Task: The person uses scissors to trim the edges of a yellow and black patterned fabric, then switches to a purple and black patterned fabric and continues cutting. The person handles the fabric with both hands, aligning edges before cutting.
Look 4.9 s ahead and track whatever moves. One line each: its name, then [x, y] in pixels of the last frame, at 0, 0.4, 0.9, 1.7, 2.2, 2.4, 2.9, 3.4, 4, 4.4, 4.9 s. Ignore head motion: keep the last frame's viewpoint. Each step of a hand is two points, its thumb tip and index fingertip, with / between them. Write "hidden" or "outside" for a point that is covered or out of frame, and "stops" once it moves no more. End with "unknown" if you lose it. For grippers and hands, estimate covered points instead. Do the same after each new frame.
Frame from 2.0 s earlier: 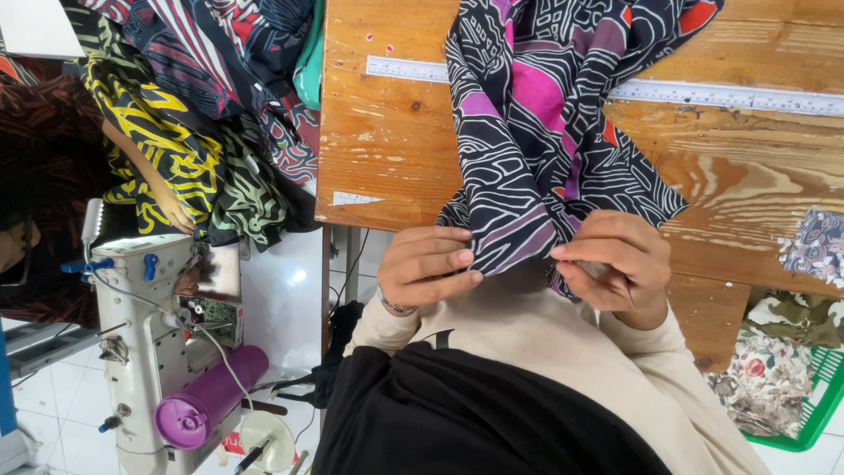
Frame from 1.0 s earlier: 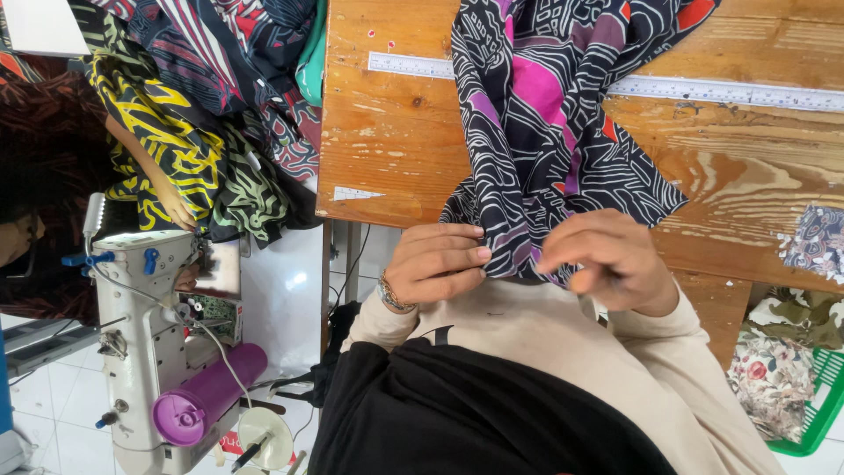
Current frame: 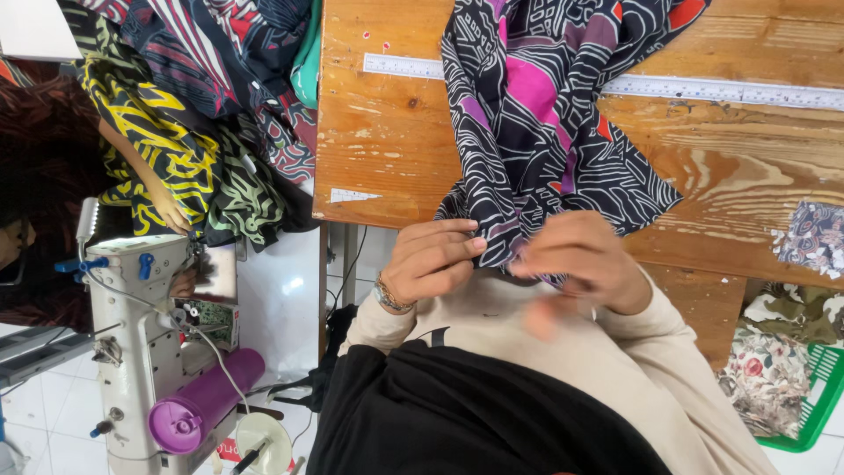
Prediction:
purple and black patterned garment: [543, 129] [549, 123] [550, 125] [554, 126] [558, 117] [556, 116] [559, 117] [561, 119] [554, 106] [542, 103] [550, 105]
black thread snips: [576, 284] [597, 206] [669, 214] [564, 238] [569, 228] [568, 229] [559, 235] [596, 214] [610, 217] [632, 223] [633, 179]
left hand: [474, 262]/[463, 260] [513, 236]/[512, 221] [499, 225]/[499, 223] [514, 240]/[513, 227] [509, 231]/[515, 212] [508, 229]/[513, 211] [505, 225]/[511, 215] [505, 225]/[512, 220] [416, 200]/[408, 195] [407, 224]/[394, 225] [481, 208]/[487, 209]
right hand: [537, 304]/[532, 280] [559, 197]/[554, 195] [621, 193]/[607, 199] [536, 212]/[540, 204] [530, 209]/[530, 203] [528, 214]/[529, 206] [532, 217]/[537, 209] [559, 212]/[555, 206] [578, 195]/[594, 185] [587, 200]/[593, 194] [577, 169]/[578, 170]

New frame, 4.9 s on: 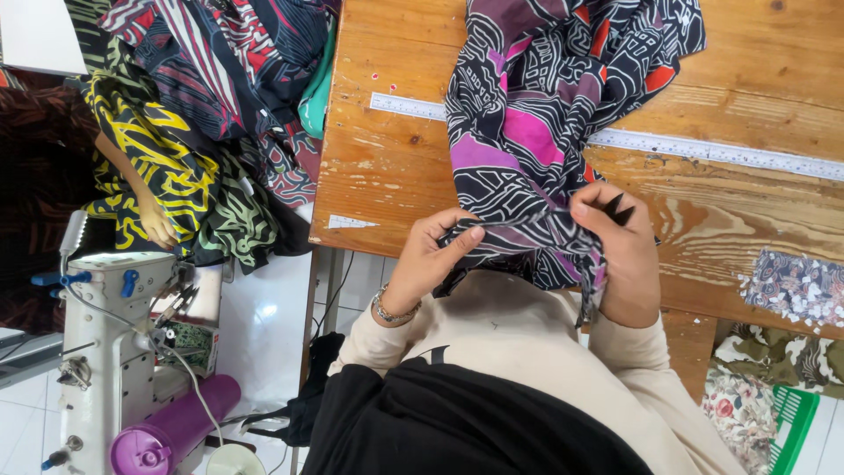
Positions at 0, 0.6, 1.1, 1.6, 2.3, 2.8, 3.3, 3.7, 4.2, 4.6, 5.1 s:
black thread snips: [616, 210] [548, 239] [586, 187] [571, 190] [574, 188] [569, 189] [566, 186] [564, 186] [556, 192] [564, 189] [562, 187]
left hand: [480, 231]/[484, 233] [492, 237]/[498, 238] [478, 283]/[476, 271] [476, 286]/[475, 276] [473, 288]/[476, 280] [470, 291]/[473, 281] [472, 289]/[473, 282] [470, 291]/[471, 282] stops
right hand: [567, 199]/[567, 200] [517, 219]/[520, 215] [531, 249]/[513, 220] [500, 272]/[508, 267] [497, 268]/[509, 262] [497, 268]/[507, 263] [494, 270]/[505, 266] [495, 270]/[504, 268] [498, 275]/[510, 277] [495, 266]/[502, 267] [494, 268]/[505, 268]

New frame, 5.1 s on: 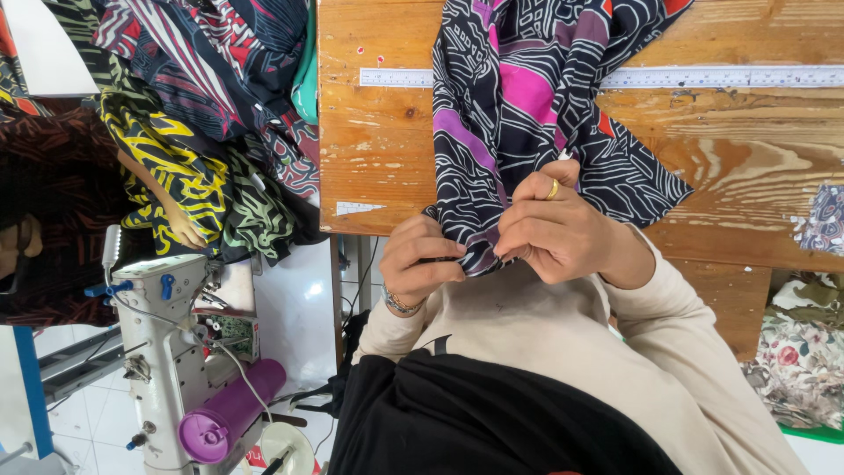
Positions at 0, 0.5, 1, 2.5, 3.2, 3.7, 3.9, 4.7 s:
purple and black patterned garment: [538, 121] [537, 120] [545, 111] [582, 120] [577, 135] [581, 133] [580, 132] [573, 135]
black thread snips: [563, 157] [548, 164] [582, 176] [753, 185] [575, 240] [579, 240] [600, 247] [598, 258]
left hand: [464, 279]/[463, 268] [464, 275]/[462, 265] [512, 250]/[501, 234] [523, 192]/[521, 220] [519, 212]/[512, 238] [523, 220]/[540, 234] [522, 215]/[511, 242] [531, 219]/[521, 241]
right hand: [493, 251]/[504, 251] [490, 255]/[498, 260] [548, 166]/[557, 164] [746, 179]/[730, 146] [559, 240]/[546, 248] [559, 241]/[550, 249] [583, 220]/[564, 227] [562, 229]/[567, 223]

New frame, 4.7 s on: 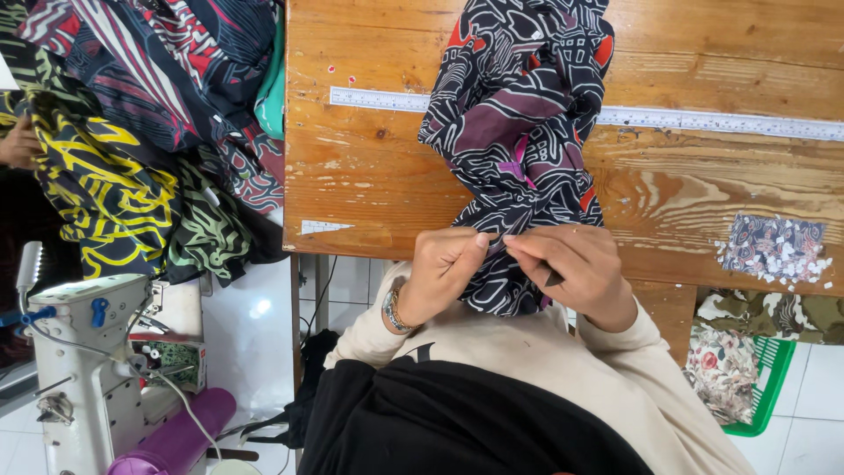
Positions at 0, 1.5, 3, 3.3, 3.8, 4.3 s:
purple and black patterned garment: [521, 156] [521, 153] [517, 137] [517, 140] [517, 152] [503, 144]
black thread snips: [549, 272] [572, 238] [513, 229] [661, 215] [588, 225] [554, 254]
left hand: [485, 236]/[476, 258] [478, 233]/[468, 257] [498, 220]/[470, 203] [502, 232]/[469, 195] [488, 254]/[482, 235] [476, 259]/[488, 263]
right hand: [514, 245]/[520, 239] [524, 221]/[527, 215] [488, 233]/[501, 215] [678, 205]/[619, 219] [542, 229]/[543, 221] [514, 246]/[524, 235]

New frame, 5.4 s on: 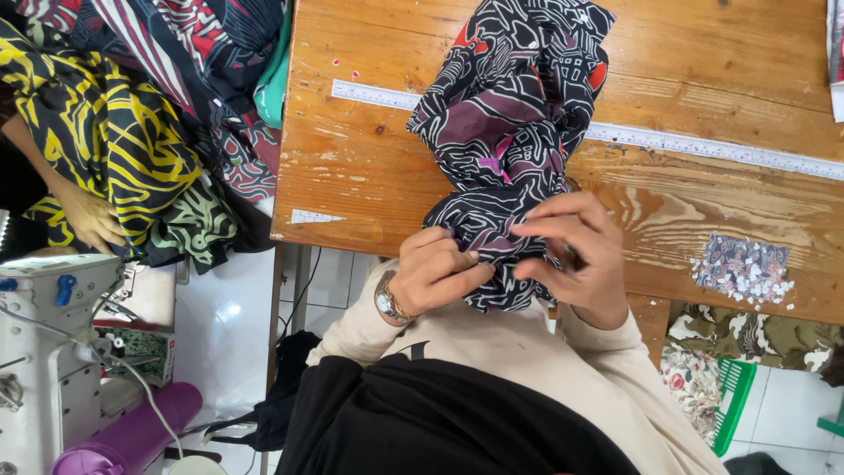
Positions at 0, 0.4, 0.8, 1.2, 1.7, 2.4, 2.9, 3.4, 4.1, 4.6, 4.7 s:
black thread snips: [570, 257] [657, 237] [560, 247] [564, 226] [619, 202] [556, 213] [547, 229] [550, 225] [559, 199] [593, 197] [639, 190]
left hand: [485, 260]/[492, 265] [496, 270]/[480, 265] [485, 252]/[464, 245] [489, 250]/[490, 242] [478, 241]/[486, 246] [444, 234]/[469, 219] [462, 242]/[465, 235] [473, 242]/[469, 236] [436, 239]/[436, 233] [450, 250]/[448, 238] [453, 249]/[454, 248]
right hand: [539, 261]/[541, 248] [670, 216]/[626, 227] [515, 240]/[519, 237] [537, 204]/[531, 211] [591, 192]/[568, 197] [509, 216]/[515, 220] [497, 226]/[506, 224] [499, 220]/[511, 222] [517, 203]/[522, 194] [541, 186]/[558, 185] [584, 163]/[600, 172]

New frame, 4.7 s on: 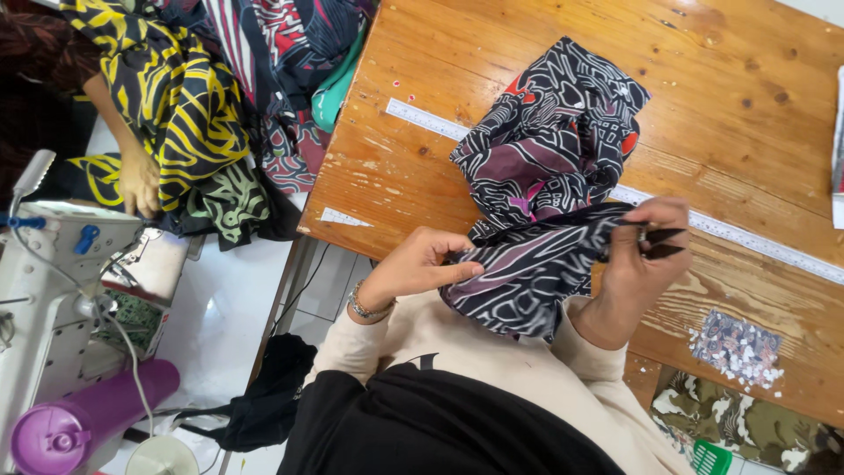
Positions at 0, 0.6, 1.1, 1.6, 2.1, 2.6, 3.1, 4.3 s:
purple and black patterned garment: [543, 185] [547, 200] [544, 199] [542, 195] [539, 190] [527, 181] [517, 178] [506, 178]
black thread snips: [658, 243] [654, 267] [646, 263] [637, 257] [601, 249] [562, 253] [483, 245] [502, 235]
left hand: [478, 267]/[477, 267] [474, 236]/[461, 228] [477, 251]/[465, 237] [464, 235]/[465, 225] [441, 186]/[446, 173] [469, 239]/[465, 204] [411, 218]/[405, 205] [429, 233]/[437, 223]
right hand: [614, 211]/[625, 222] [627, 242]/[625, 241] [621, 239]/[618, 238] [611, 234]/[611, 232] [573, 235]/[572, 230] [530, 238]/[530, 236] [452, 231]/[451, 223] [467, 235]/[467, 225]

